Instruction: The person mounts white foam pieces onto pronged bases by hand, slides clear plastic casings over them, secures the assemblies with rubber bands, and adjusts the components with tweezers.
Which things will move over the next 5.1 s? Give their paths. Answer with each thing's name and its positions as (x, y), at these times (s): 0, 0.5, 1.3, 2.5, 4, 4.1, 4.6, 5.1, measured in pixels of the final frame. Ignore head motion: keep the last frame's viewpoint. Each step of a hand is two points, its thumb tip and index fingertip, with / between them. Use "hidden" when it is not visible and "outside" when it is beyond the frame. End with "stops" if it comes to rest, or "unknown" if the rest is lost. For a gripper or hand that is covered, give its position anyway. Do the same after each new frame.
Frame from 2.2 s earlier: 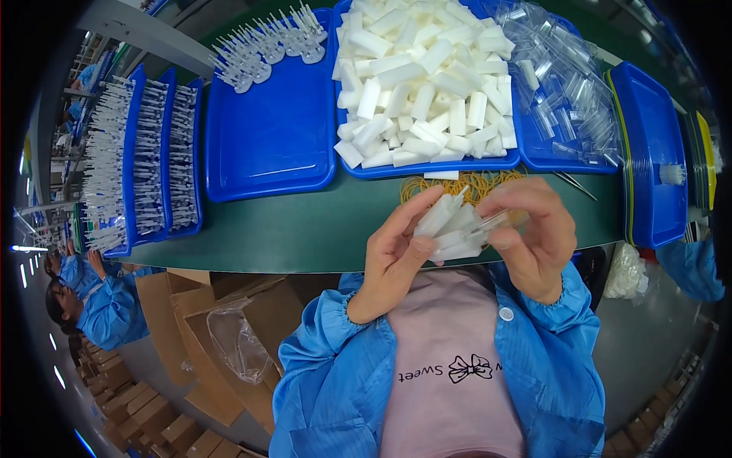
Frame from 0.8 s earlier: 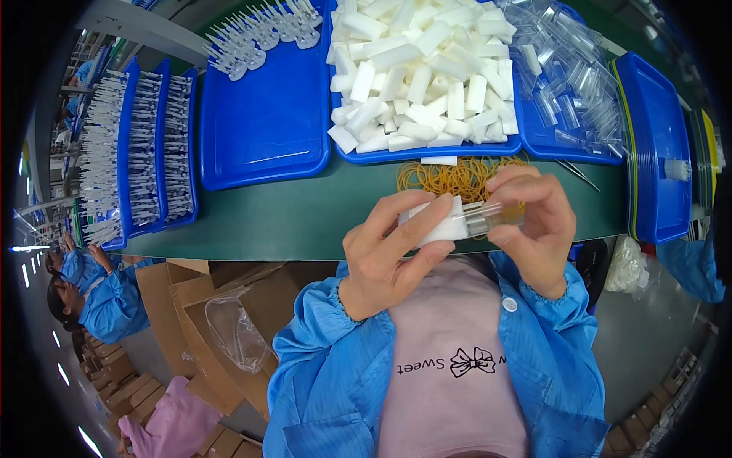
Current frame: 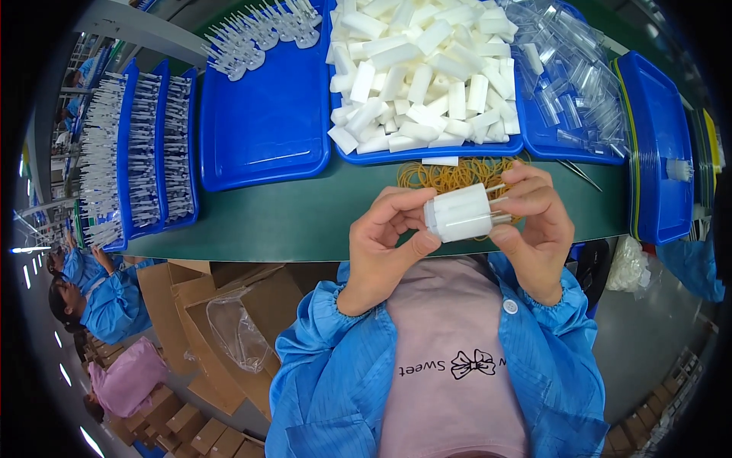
pronged base with white foam pieces: (460, 214) (462, 208) (452, 208) (473, 213) (468, 193) (468, 193) (476, 199) (460, 194)
clear plastic casing: (475, 223) (469, 222) (457, 221) hidden hidden hidden hidden hidden
clear plastic casing: hidden hidden hidden (530, 199) (513, 191) (505, 197) (484, 214) (465, 207)
left hand: (440, 239)/(431, 192) (439, 238)/(435, 190) (425, 225)/(413, 174) (453, 249)/(467, 210) (444, 214)/(433, 166) (445, 215)/(435, 168) (453, 227)/(447, 184) (438, 219)/(429, 177)
right hand: (484, 232)/(501, 208) (505, 221)/(514, 189) (571, 134)/(574, 119) (544, 202)/(545, 171) (526, 189)/(535, 168) (525, 195)/(536, 179) (499, 212)/(515, 199) (554, 129)/(561, 121)

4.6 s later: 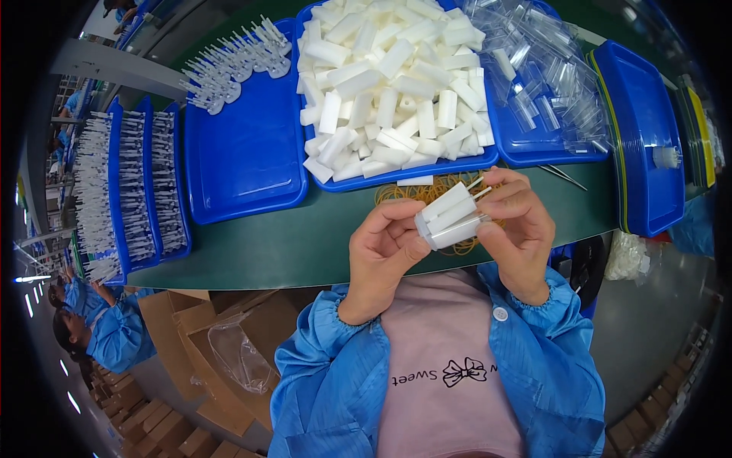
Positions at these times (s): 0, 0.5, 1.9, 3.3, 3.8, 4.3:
pronged base with white foam pieces: (448, 218) (433, 213) (443, 225) (428, 204) (442, 232) (430, 215)
clear plastic casing: (456, 232) (439, 226) hidden hidden hidden hidden
clear plastic casing: hidden hidden (493, 209) (475, 203) (453, 242) (439, 229)
left hand: (427, 248)/(418, 206) (412, 240)/(402, 200) (434, 261)/(433, 221) (421, 246)/(401, 199) (426, 268)/(412, 219) (415, 250)/(400, 208)
right hand: (472, 229)/(486, 214) (527, 134)/(534, 124) (511, 199)/(499, 193) (496, 206)/(490, 183) (482, 233)/(488, 222) (514, 157)/(512, 129)

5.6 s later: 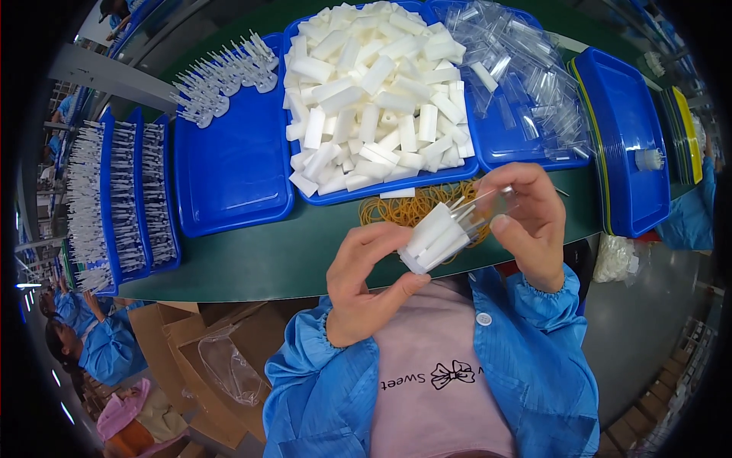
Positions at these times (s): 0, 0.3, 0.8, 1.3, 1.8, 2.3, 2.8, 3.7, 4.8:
pronged base with white foam pieces: (433, 238) (432, 234) (428, 217) (424, 234) (417, 225) (425, 219) (427, 231) (400, 224) (425, 233)
clear plastic casing: (487, 208) (480, 209) (468, 209) (435, 243) (426, 236) hidden hidden hidden hidden
clear plastic casing: hidden hidden hidden hidden hidden hidden hidden (526, 160) (492, 223)
left hand: (424, 277)/(408, 234) (420, 269)/(422, 231) (414, 255)/(400, 211) (409, 264)/(395, 214) (406, 261)/(376, 197) (428, 259)/(394, 187) (441, 268)/(415, 198) (380, 248)/(367, 194) (426, 275)/(404, 228)
right hand: (493, 224)/(493, 168) (486, 218)/(483, 179) (480, 218)/(477, 187) (461, 242)/(469, 223) (446, 251)/(449, 222) (418, 242)/(434, 192) (422, 251)/(425, 208) (525, 166)/(522, 148) (502, 236)/(519, 198)

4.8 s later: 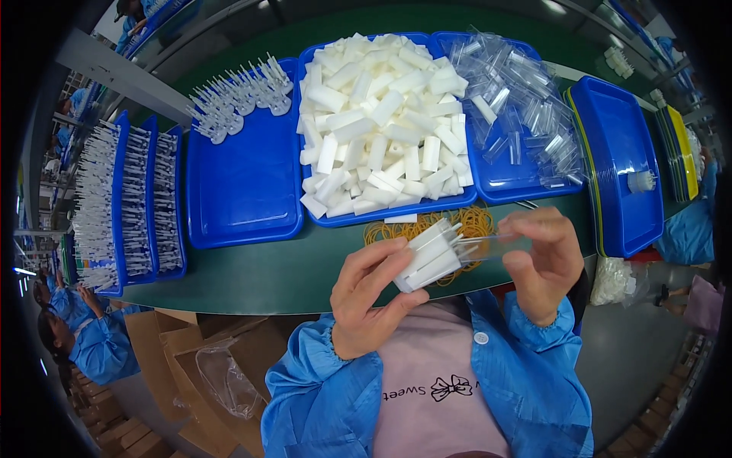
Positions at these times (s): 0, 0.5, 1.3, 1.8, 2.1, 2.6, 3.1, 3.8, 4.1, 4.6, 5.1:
pronged base with white foam pieces: (428, 255) (433, 258) (434, 291) (418, 289) (399, 290) (347, 285) (266, 277) (291, 274) (299, 271) (306, 267) (338, 262)
clear plastic casing: (489, 246) (476, 242) (469, 302) hidden hidden hidden hidden hidden hidden hidden hidden
left hand: (427, 294)/(408, 250) (418, 291)/(415, 253) (419, 281)/(443, 258) (407, 271)/(414, 240) (369, 259)/(404, 243) (318, 266)/(344, 244) (258, 266)/(256, 251) (315, 268)/(304, 254) (325, 264)/(313, 249) (337, 262)/(320, 246) (372, 258)/(351, 219)
right hand: (498, 259)/(515, 224) (480, 255)/(489, 227) (463, 271)/(459, 249) (416, 313)/(425, 236) (393, 309)/(393, 244) (381, 320)/(366, 255) (393, 246)/(380, 239) (389, 239)/(390, 237) (389, 239)/(389, 236) (389, 240)/(383, 234) (381, 244)/(384, 239)

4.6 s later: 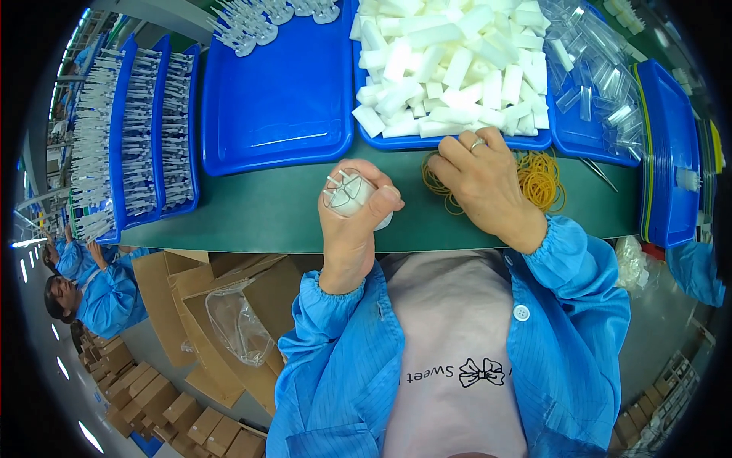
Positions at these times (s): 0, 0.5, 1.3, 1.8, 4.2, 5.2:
pronged base with white foam pieces: (353, 197) (393, 194) (452, 191) (423, 230) (489, 228) (469, 210)
yellow rubber band: hidden (434, 177) (443, 213) (473, 252) (481, 223) (467, 214)
left hand: (396, 193)/(373, 173) (435, 192)/(415, 142) (475, 217)/(470, 144) (394, 248)/(453, 204) unknown
right hand: (447, 176)/(441, 167) (448, 177)/(455, 171) (443, 260)/(437, 251) (551, 286)/(544, 285) (477, 260)/(492, 219) (481, 249)/(482, 156)

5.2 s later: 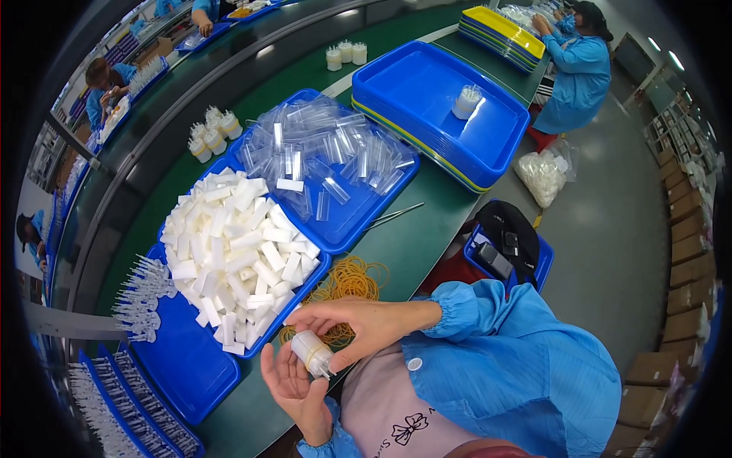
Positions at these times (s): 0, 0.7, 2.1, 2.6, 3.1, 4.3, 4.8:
pronged base with white foam pieces: (312, 353) (324, 356) (328, 345) (319, 348) (320, 348) (316, 340) (309, 346)
yellow rubber band: (313, 355) (326, 361) hidden (314, 343) (320, 349) (313, 336) (306, 342)
left hand: (326, 380)/(266, 344) (332, 379)/(275, 335) (349, 351)/(294, 323) (290, 349)/(314, 317) (335, 359)/(326, 316) (286, 339)/(309, 308) (281, 353)/(306, 309)
right hand: (333, 369)/(288, 320) (344, 379)/(293, 330) (335, 344)/(310, 310) (346, 365)/(299, 318) (341, 358)/(310, 330) (343, 353)/(317, 339) (409, 213)/(407, 206)

